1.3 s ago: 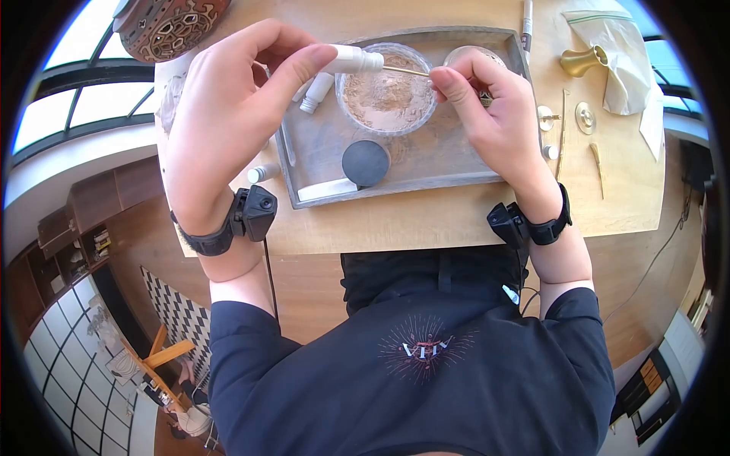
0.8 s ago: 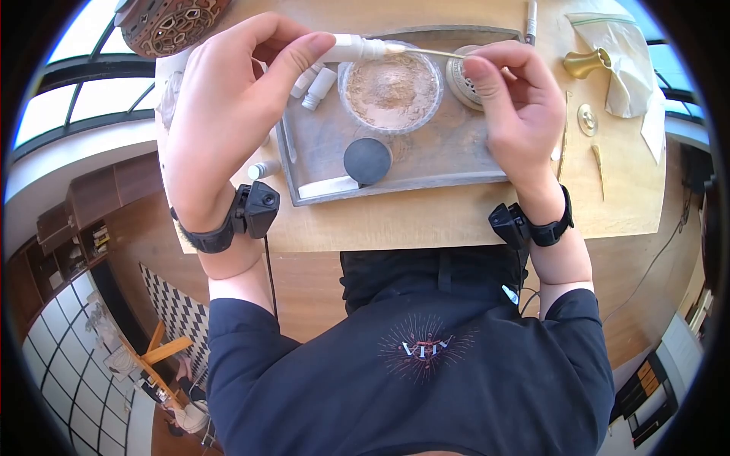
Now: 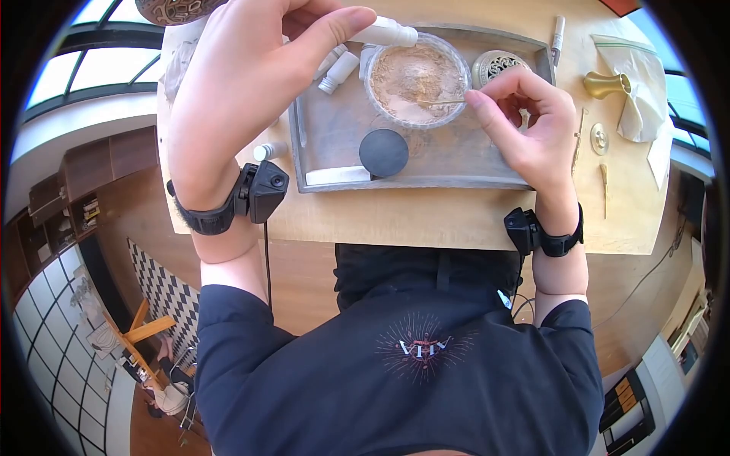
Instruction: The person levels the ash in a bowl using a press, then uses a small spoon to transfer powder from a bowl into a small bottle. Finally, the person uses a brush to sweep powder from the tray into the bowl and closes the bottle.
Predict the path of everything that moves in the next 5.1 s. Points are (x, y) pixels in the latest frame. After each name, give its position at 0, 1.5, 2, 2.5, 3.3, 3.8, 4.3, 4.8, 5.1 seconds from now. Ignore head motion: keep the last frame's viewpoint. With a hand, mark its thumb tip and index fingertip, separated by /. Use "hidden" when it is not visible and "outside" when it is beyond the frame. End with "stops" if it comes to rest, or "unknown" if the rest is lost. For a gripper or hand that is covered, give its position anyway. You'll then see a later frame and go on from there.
small white bottle: (384, 32) (387, 26) (383, 26) (404, 28) (400, 40) (426, 61) (402, 57) (450, 97) (454, 103)
small brass spoon: (451, 101) (466, 56) (468, 65) (480, 64) (471, 70) (478, 75) (472, 77) (479, 87) (475, 91)
left hand: (365, 18)/(334, 30) (356, 9)/(338, 19) outside/(326, 25) outside/(345, 28) outside/(343, 44) (376, 5)/(343, 53) (378, 20)/(346, 64) (421, 100)/(408, 55) (426, 112)/(444, 75)
right hand: (470, 99)/(485, 108) (491, 69)/(483, 65) (486, 70)/(478, 82) (489, 72)/(484, 75) (479, 78)/(476, 80) (482, 78)/(477, 83) (480, 81)/(475, 86) (480, 82)/(478, 85) (478, 87)/(477, 89)

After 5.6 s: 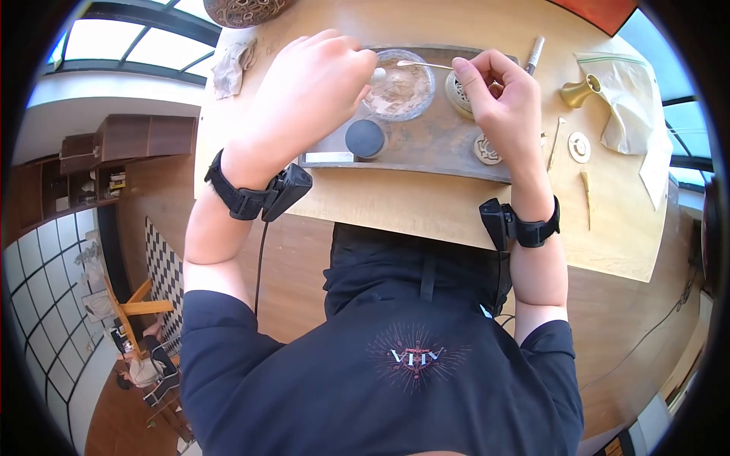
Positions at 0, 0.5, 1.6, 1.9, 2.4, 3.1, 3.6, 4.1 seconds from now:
small white bottle: (376, 75) (355, 57) (267, 153) stops
small white bottle: (286, 133) (286, 133) (286, 133) (273, 130) (315, 154) (383, 145) (380, 173) (386, 186)
small brass spoon: (439, 66) (440, 66) (429, 64) (433, 67) (424, 82) (431, 91) stops
silver bottle cap: (277, 131) (277, 131) (277, 131) (264, 132) (292, 160) (358, 143) (395, 170) (386, 192)
left hand: (359, 83)/(361, 65) (352, 68)/(353, 52) (280, 144)/(263, 129) (276, 134)/(264, 125) (313, 162)/(303, 142) (372, 165)/(356, 134) (381, 185)/(373, 154) (389, 202)/(386, 177)
right hand: (456, 64)/(463, 77) (458, 63)/(465, 74) (457, 63)/(464, 80) (457, 61)/(464, 80) (442, 70)/(462, 87) (393, 155)/(382, 155) (397, 156)/(422, 173) (394, 188)/(414, 183)

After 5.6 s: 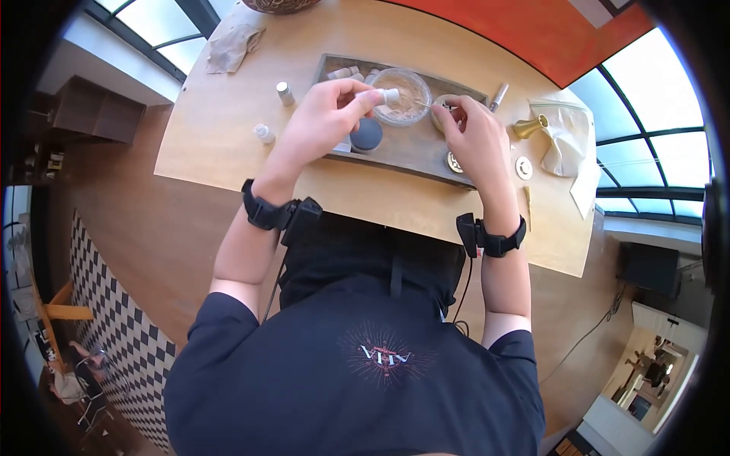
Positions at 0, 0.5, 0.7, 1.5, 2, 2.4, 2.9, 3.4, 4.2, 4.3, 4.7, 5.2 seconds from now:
small white bottle: (382, 97) (382, 83) (385, 80) (382, 66) (395, 62) (402, 66) (399, 62) (402, 64) (403, 60) (407, 66) (404, 66) (396, 62)
small brass spoon: (431, 105) (435, 107) (436, 109) (422, 86) (424, 83) (422, 87) stops
left hand: (379, 97)/(377, 99) (382, 81)/(375, 79) (379, 77)/(377, 74) (373, 62)/(378, 62) (388, 57)/(389, 59) (391, 57)/(385, 55) (387, 56)/(388, 49) (388, 56)/(386, 53) (391, 54)/(388, 51) (393, 57)/(390, 55) (391, 57)/(387, 54) (385, 55)/(381, 52)
right hand: (440, 111)/(450, 111) (449, 115)/(456, 120) (450, 113)/(456, 120) (434, 93)/(433, 95) (435, 85)/(430, 84) (432, 87)/(432, 90) (434, 95)/(438, 95) (438, 95)/(440, 93) (437, 94)/(441, 92) (434, 96)/(437, 93) (433, 95)/(438, 93) (434, 95)/(441, 98)

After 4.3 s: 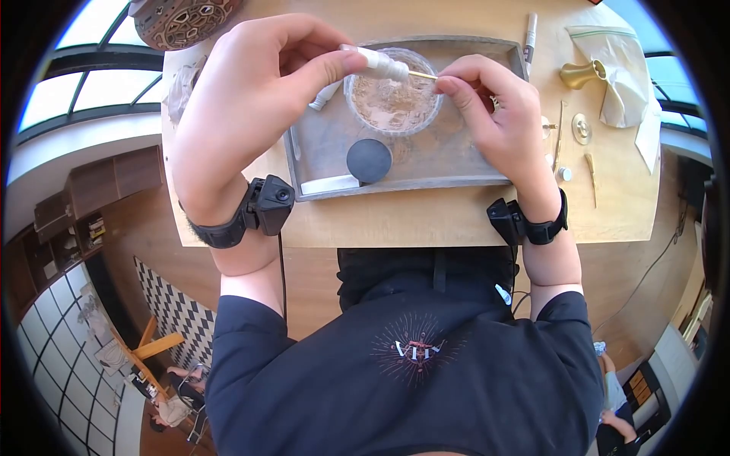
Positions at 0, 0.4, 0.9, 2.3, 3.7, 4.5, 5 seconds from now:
small white bottle: (376, 63) (372, 64) (356, 62) (373, 72) (365, 68) (364, 69) (370, 72)
left hand: (346, 61)/(344, 52) (343, 64)/(339, 52) (332, 63)/(328, 53) (362, 52)/(334, 72) (341, 66)/(335, 59) (335, 70)/(331, 59) (346, 65)/(331, 66)

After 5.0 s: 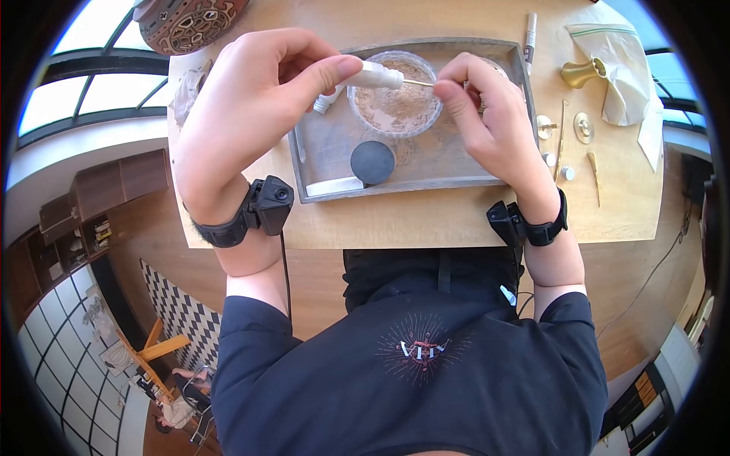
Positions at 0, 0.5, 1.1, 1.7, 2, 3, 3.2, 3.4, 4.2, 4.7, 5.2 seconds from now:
small white bottle: (371, 75) (366, 77) (368, 75) (369, 73) (364, 66) (360, 70) (360, 68) (366, 74) (358, 72) (357, 67) (365, 72)
left hand: (348, 68)/(333, 70) (350, 61)/(327, 77) (348, 72)/(337, 68) (352, 64)/(335, 70) (339, 76)/(333, 56) (332, 78)/(328, 59) (336, 75)/(331, 58) (347, 68)/(328, 69) (333, 77)/(324, 65) (331, 74)/(325, 56) (345, 63)/(320, 69)

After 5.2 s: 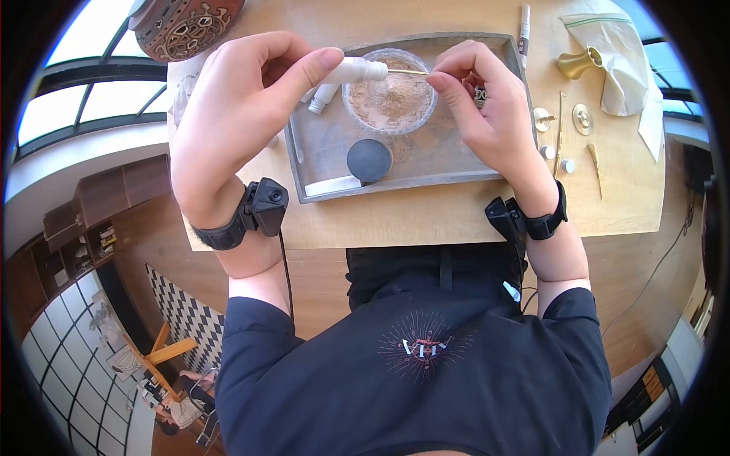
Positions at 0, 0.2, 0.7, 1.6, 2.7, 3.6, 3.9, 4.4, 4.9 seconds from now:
small white bottle: (355, 71) (352, 72) (353, 68) (357, 72) (316, 98) (425, 232) (422, 238) (452, 226) (440, 217)
small brass spoon: (414, 72) (413, 77) (417, 76) (420, 75) (429, 55) (521, 99) stops
silver bottle cap: (547, 152) (547, 152) (547, 152) (547, 152) hidden (557, 154) (556, 144) (490, 226) (467, 220)
left hand: (333, 63)/(311, 71) (334, 57)/(309, 79) (334, 53)/(309, 80) (341, 62)/(314, 79) (285, 103)/(292, 117) (392, 232)/(415, 225) (392, 238)/(414, 225) (424, 232)/(432, 211) (422, 228)/(423, 207)
right hand: (427, 76)/(444, 82) (424, 79)/(442, 85) (426, 75)/(445, 85) (429, 76)/(443, 81) (446, 59)/(462, 61) (549, 152)/(557, 143) (558, 149)/(560, 136) (487, 237)/(489, 207) (472, 227)/(469, 213)

